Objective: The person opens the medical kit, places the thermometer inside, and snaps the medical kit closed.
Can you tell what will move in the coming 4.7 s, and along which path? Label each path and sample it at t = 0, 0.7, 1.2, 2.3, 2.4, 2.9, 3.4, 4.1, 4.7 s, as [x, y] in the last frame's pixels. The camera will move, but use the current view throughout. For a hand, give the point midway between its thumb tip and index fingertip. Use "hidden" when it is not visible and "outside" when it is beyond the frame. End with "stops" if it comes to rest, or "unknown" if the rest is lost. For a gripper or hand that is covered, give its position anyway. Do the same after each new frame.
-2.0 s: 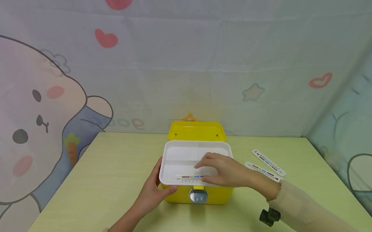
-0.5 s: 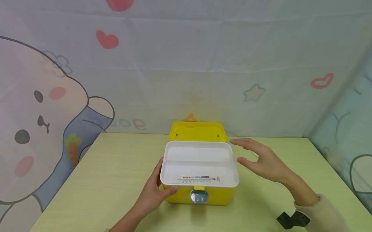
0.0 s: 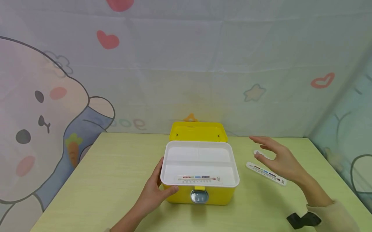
white cased thermometer: [266, 173] [266, 173] [266, 173] [266, 173] [266, 173] [266, 173] [266, 172] [266, 172] [267, 164]
right hand: [247, 145] [255, 148] [257, 153] [257, 163] [257, 164] [256, 167] [256, 169] [257, 168] [259, 162]

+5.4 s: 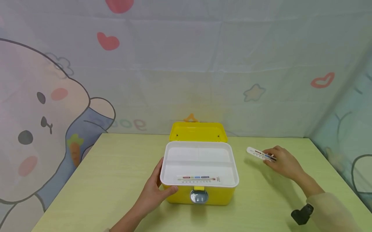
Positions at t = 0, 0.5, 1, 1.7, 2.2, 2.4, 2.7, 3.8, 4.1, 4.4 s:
white cased thermometer: [266, 156] [264, 152] [262, 151] [258, 148] [252, 148] [248, 150] [241, 153] [221, 161] [215, 162] hidden
right hand: [257, 155] [256, 151] [254, 150] [250, 147] [245, 149] [242, 150] [237, 153] [216, 160] [212, 161] unknown

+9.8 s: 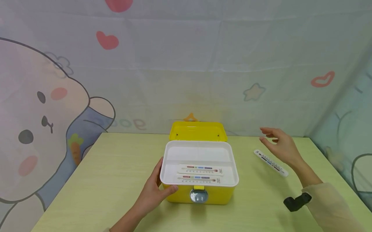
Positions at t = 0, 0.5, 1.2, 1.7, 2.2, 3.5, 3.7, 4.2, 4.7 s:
white cased thermometer: [271, 162] [271, 162] [271, 162] [271, 162] [271, 162] [271, 162] [271, 162] [272, 161] [272, 153]
right hand: [254, 133] [259, 137] [261, 147] [262, 151] [262, 155] [263, 161] [263, 160] [265, 159] [266, 153]

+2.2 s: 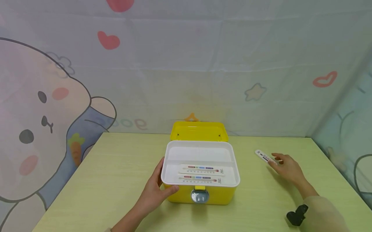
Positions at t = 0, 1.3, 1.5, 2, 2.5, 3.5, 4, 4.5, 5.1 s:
white cased thermometer: [272, 162] [272, 163] [272, 163] [273, 162] [274, 153] [263, 143] [255, 142] [246, 145] [234, 152]
right hand: [264, 155] [264, 161] [265, 161] [267, 159] [267, 154] [259, 144] [251, 143] [243, 147] [234, 152]

